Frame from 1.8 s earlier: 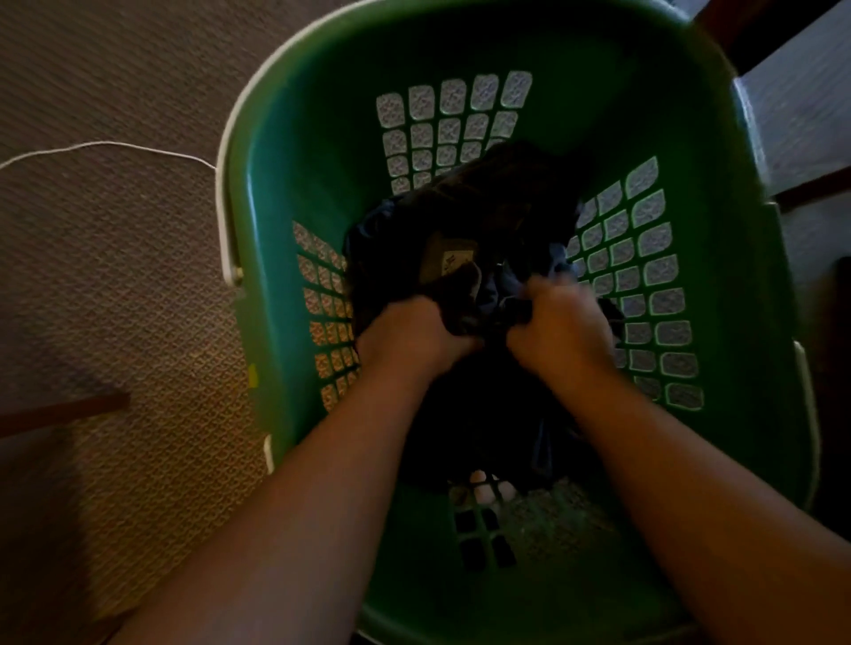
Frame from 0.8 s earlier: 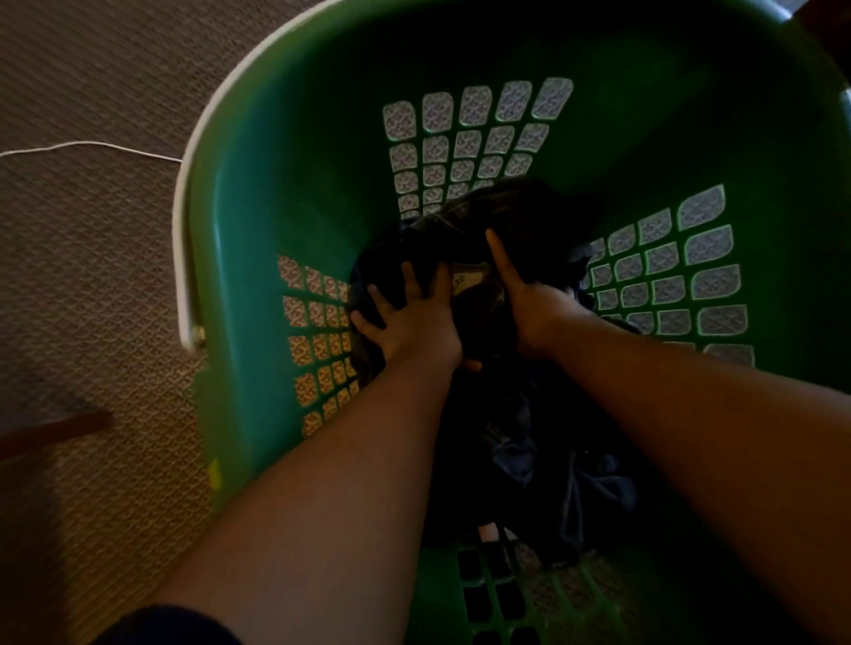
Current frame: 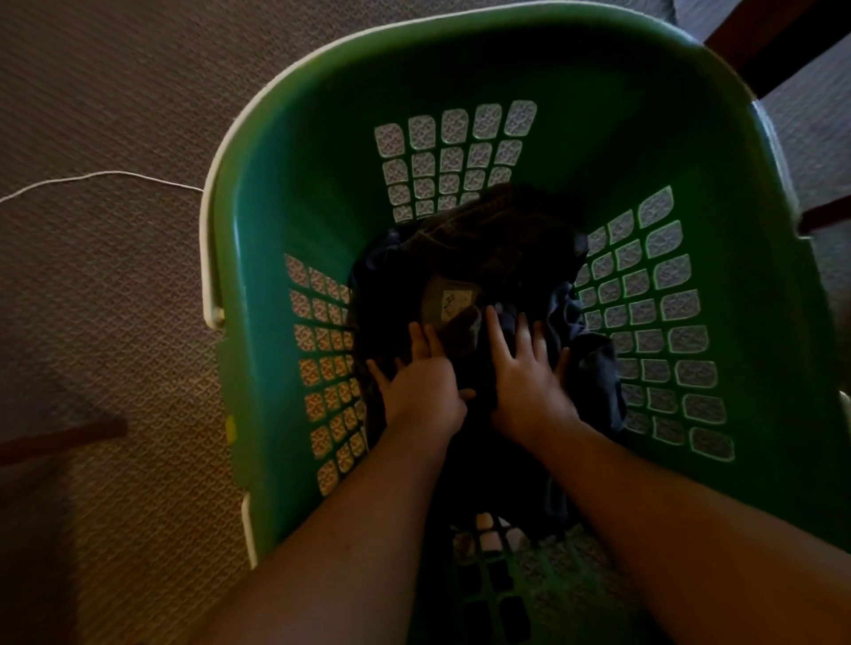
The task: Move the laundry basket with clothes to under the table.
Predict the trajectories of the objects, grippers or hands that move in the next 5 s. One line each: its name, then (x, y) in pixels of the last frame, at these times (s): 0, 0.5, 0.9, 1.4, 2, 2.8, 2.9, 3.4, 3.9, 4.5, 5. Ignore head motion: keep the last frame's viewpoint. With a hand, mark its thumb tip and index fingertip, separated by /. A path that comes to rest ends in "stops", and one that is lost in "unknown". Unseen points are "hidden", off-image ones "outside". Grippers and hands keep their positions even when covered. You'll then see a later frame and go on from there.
green laundry basket: (512, 346) (512, 346) (512, 346) (512, 346) (512, 346) (512, 346) (512, 346) (512, 346) (470, 368) (321, 404) (290, 285)
pile of dark clothes: (481, 352) (488, 366) (488, 366) (488, 366) (488, 366) (488, 366) (488, 366) (488, 366) (488, 366) (371, 374) (324, 263)
left hand: (468, 390)/(424, 322) (437, 427)/(417, 348) (464, 599)/(502, 405) unknown
right hand: (485, 400)/(497, 304) (502, 461)/(496, 365) outside/(617, 591) unknown

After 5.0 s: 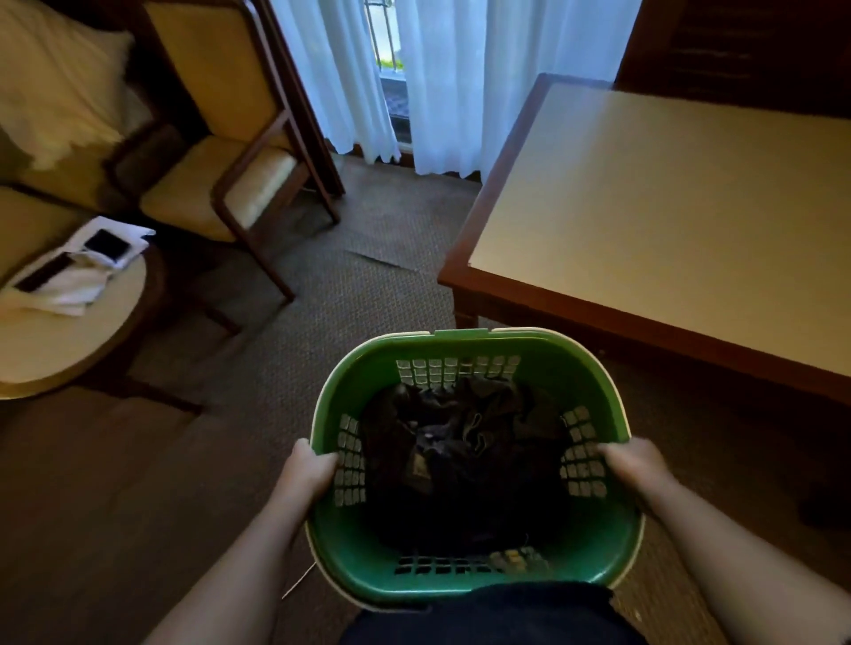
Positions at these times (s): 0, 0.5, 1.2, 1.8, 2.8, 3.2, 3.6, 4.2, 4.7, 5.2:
green laundry basket: (472, 468) (372, 443) (292, 333) (295, 257) (341, 214) (357, 215) (358, 202) (384, 213) (422, 233) (420, 231)
pile of dark clothes: (463, 463) (377, 453) (302, 348) (307, 283) (355, 246) (373, 247) (373, 239) (393, 249) (431, 266) (429, 263)
left hand: (339, 460)/(324, 458) (232, 458)/(215, 457) (170, 315)/(152, 311) (195, 246)/(181, 244) (315, 143)/(315, 131) (363, 143)/(372, 133) (382, 139)/(397, 136) (414, 153)/(419, 153) (423, 177)/(452, 175) (385, 173)/(417, 179)
right hand: (599, 457)/(604, 462) (475, 411)/(480, 415) (382, 316)/(387, 324) (374, 236)/(378, 246) (371, 267)/(366, 282) (361, 264)/(361, 297) (325, 249)/(319, 266) (352, 267)/(343, 277) (380, 274)/(390, 297) (363, 212)/(377, 231)

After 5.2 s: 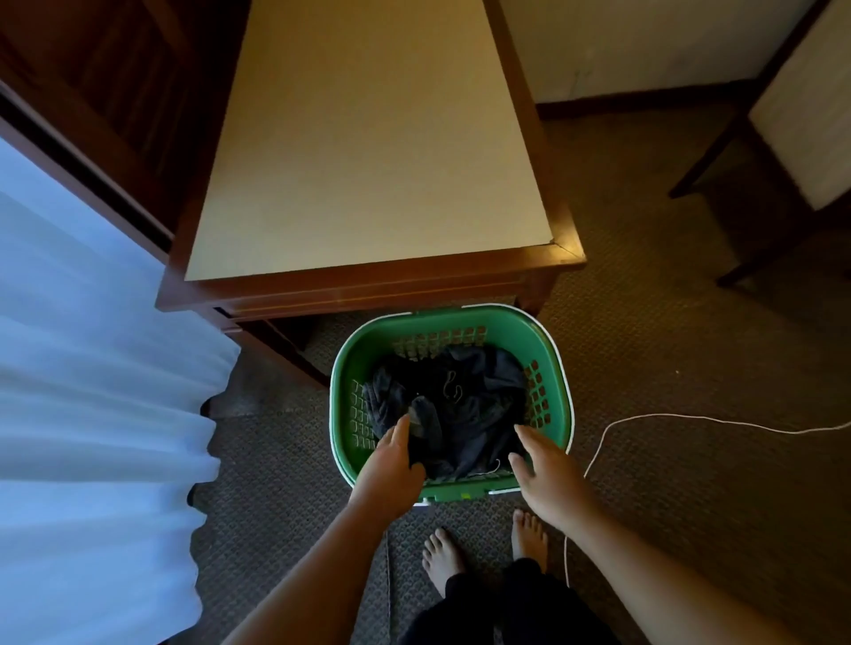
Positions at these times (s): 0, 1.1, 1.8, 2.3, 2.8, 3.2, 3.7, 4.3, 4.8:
pile of dark clothes: (448, 410) (448, 410) (448, 410) (448, 410) (442, 417) (447, 424) stops
left hand: (416, 466)/(403, 412) (413, 514)/(408, 449) (396, 500)/(399, 491) (393, 518)/(402, 512) (434, 456)/(402, 418) (437, 449)/(409, 390) stops
right hand: (511, 451)/(517, 423) (496, 508)/(488, 454) (499, 488)/(486, 471) (504, 505)/(488, 489) (456, 458)/(452, 427) (476, 459)/(447, 399) (435, 408)/(444, 373) (442, 382)/(458, 372) (469, 451)/(459, 385)

